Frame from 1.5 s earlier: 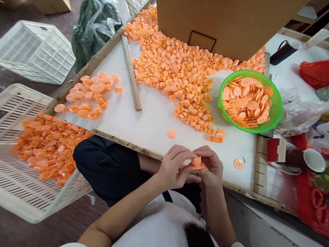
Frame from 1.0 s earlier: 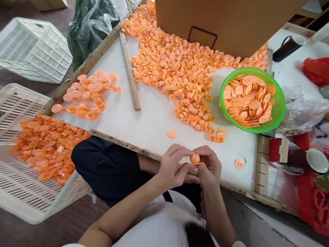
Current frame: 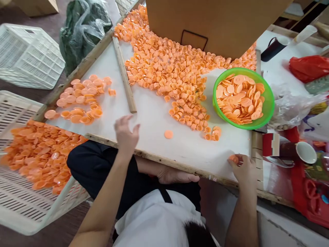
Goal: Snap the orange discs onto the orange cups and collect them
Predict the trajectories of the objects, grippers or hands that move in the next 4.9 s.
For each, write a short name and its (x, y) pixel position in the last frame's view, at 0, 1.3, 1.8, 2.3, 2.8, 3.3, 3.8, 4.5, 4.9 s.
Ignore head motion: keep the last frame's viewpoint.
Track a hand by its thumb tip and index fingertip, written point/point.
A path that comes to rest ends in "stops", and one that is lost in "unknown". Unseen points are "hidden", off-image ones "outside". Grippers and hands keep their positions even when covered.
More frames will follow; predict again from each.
orange disc: (233, 159) (197, 146) (190, 151) (193, 159) (190, 163) (186, 154) (121, 124) (109, 108) (109, 108)
orange cup: hidden (187, 141) (187, 147) (191, 154) (190, 158) (184, 151) (121, 122) (109, 106) (109, 106)
left hand: (146, 127)/(144, 119) (185, 137)/(184, 143) (186, 148)/(185, 152) (188, 159)/(190, 155) (184, 162)/(189, 156) (182, 155)/(183, 154) (127, 125)/(117, 119) (164, 136)/(168, 132) (167, 136)/(170, 129)
right hand: (229, 159)/(235, 157) (198, 146)/(196, 146) (188, 151)/(189, 144) (190, 158)/(192, 152) (189, 164)/(191, 155) (182, 157)/(184, 149) (220, 138)/(225, 133) (200, 135)/(201, 127) (187, 142)/(185, 142)

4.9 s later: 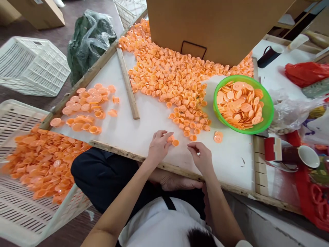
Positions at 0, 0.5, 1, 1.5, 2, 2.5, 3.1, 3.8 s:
orange disc: (170, 139) (170, 139) (170, 139) (169, 138) (200, 134) (185, 159) (179, 156) (177, 159)
orange cup: (176, 143) (176, 143) (185, 162) (187, 166) (185, 162) (181, 157) (177, 155) (175, 158)
left hand: (170, 142)/(173, 134) (185, 153)/(186, 151) (184, 161)/(188, 161) (183, 165)/(185, 161) (199, 171)/(197, 164) (185, 157)/(184, 153) (179, 158)/(179, 152) (177, 158)/(177, 153)
right hand: (190, 147)/(188, 147) (204, 144)/(203, 146) (200, 148)/(199, 148) (172, 139)/(168, 135) (199, 135)/(202, 135) (187, 158)/(187, 158) (180, 155)/(181, 157) (177, 160)/(176, 152)

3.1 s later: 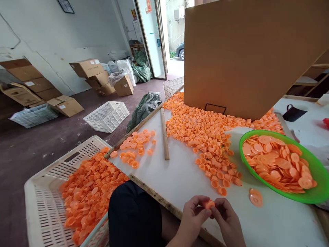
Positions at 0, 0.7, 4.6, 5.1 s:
handful of orange discs: hidden hidden (297, 153) (301, 216)
left hand: (211, 209)/(210, 202) (209, 207)/(208, 202) (143, 155)/(141, 155) unknown
right hand: (211, 205)/(212, 210) (208, 210)/(207, 201) (280, 158)/(284, 149) (286, 216)/(286, 200)

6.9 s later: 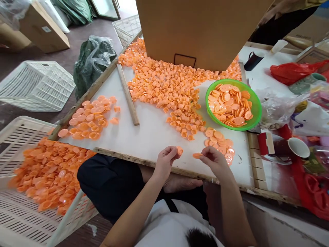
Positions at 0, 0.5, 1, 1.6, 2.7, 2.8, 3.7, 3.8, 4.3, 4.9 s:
orange cup: (179, 151) (180, 152) (178, 152) (177, 150) (104, 124) stops
orange disc: (197, 156) (182, 155) (180, 156) (179, 154) (107, 125) stops
orange cup: hidden hidden hidden hidden (183, 134) (183, 134) (185, 149) (184, 149) (183, 152) (182, 155)
orange disc: hidden hidden hidden hidden (216, 150) (217, 149) (187, 152) (187, 152) (185, 155) (183, 159)
left hand: (177, 148)/(178, 153) (179, 151)/(180, 157) (178, 154)/(179, 152) (177, 153)/(177, 154) (161, 138)/(161, 132) (177, 140)/(179, 135) (184, 148)/(183, 152) (183, 149)/(182, 153) (189, 159)/(183, 154) (185, 161)/(183, 154)
right hand: (198, 156)/(202, 157) (184, 153)/(184, 147) (181, 156)/(183, 149) (177, 156)/(180, 149) (212, 150)/(216, 144) (211, 150)/(216, 144) (188, 150)/(190, 148) (189, 150)/(190, 148) (188, 153)/(189, 151) (187, 160)/(186, 152)

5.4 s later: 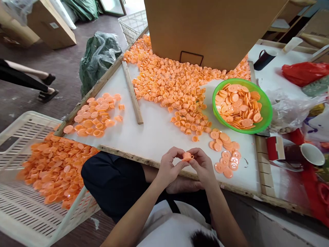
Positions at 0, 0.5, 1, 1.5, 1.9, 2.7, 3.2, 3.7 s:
orange cup: (187, 156) (161, 139) (109, 131) stops
orange disc: (187, 159) (160, 142) (113, 132) stops
orange cup: (194, 139) (194, 139) (194, 139) (192, 140) (189, 142) (189, 148) (185, 151) (177, 151)
orange disc: hidden hidden (217, 137) (217, 134) (194, 145) (190, 151) (186, 154) (179, 154)
left hand: (189, 162)/(186, 158) (162, 142)/(158, 139) (182, 141)/(182, 136) (195, 142)/(193, 137) (189, 144)/(188, 139) (190, 155)/(190, 143) (186, 154)/(187, 149) (175, 152)/(176, 147)
right hand: (189, 160)/(189, 155) (202, 149)/(203, 145) (216, 139)/(215, 134) (218, 136)/(214, 134) (195, 146)/(195, 143) (189, 152)/(191, 144) (185, 155)/(187, 150) (179, 156)/(182, 148)

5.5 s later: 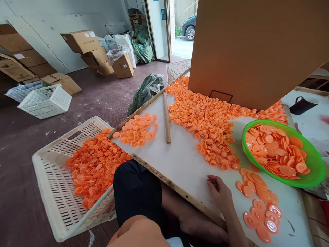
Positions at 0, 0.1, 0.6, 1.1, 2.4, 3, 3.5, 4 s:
orange cup: hidden hidden hidden hidden (213, 172) (214, 182) (214, 184) (210, 182)
orange disc: hidden hidden hidden hidden (241, 174) (218, 185) (217, 189) (211, 186)
right hand: (209, 181)/(208, 178) (209, 181)/(208, 178) (208, 181)/(208, 177) (210, 180)/(209, 177) (245, 175)/(243, 174) (220, 181)/(220, 182) (221, 188)/(217, 180) (215, 187)/(214, 181)

